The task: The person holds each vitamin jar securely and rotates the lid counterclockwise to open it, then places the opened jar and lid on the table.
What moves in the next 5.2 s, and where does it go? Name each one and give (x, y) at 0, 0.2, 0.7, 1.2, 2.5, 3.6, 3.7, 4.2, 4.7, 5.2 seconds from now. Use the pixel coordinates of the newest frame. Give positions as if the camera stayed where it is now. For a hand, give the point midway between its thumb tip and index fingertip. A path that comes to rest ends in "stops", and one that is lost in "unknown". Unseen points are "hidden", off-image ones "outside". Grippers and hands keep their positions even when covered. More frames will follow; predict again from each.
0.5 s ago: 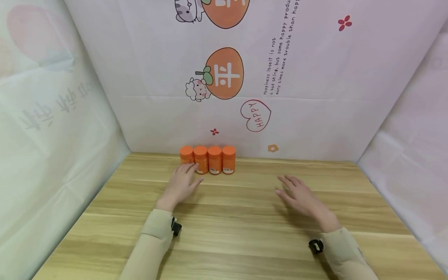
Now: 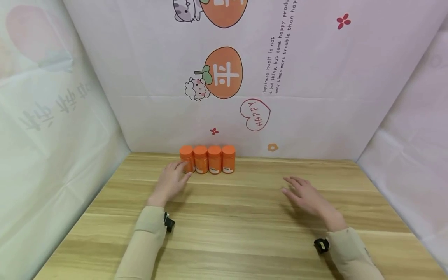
orange vitamin jar: (188, 160) (188, 160) (188, 160) (188, 160) (187, 161) (185, 165) (186, 166) (189, 166) (196, 169) (204, 172)
orange jar lid: (186, 150) (186, 150) (186, 150) (186, 150) (186, 150) (185, 154) (186, 155) (191, 155) (199, 158) (209, 162)
left hand: (194, 167) (190, 166) (186, 164) (188, 162) (192, 161) (190, 166) (191, 167) (195, 168) (201, 170) (210, 174)
right hand: (289, 184) (291, 184) (297, 185) (301, 186) (303, 186) (295, 184) (294, 184) (288, 184) (284, 182) (280, 182)

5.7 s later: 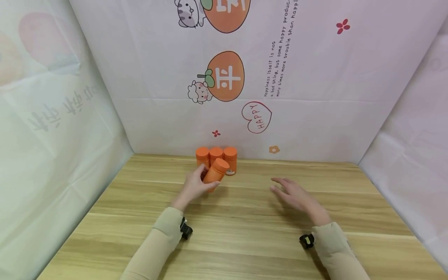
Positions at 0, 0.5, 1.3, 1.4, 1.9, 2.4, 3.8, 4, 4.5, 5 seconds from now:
orange vitamin jar: (215, 175) (222, 176) (231, 180) (232, 180) (238, 183) (239, 185) (241, 191) stops
orange jar lid: (221, 165) (230, 168) (241, 173) (242, 174) (249, 177) (250, 180) (254, 187) stops
left hand: (220, 178) (226, 180) (235, 183) (236, 183) (242, 185) (245, 188) (246, 195) stops
right hand: (276, 183) (271, 182) (264, 181) (263, 181) (260, 180) (258, 178) (252, 182) stops

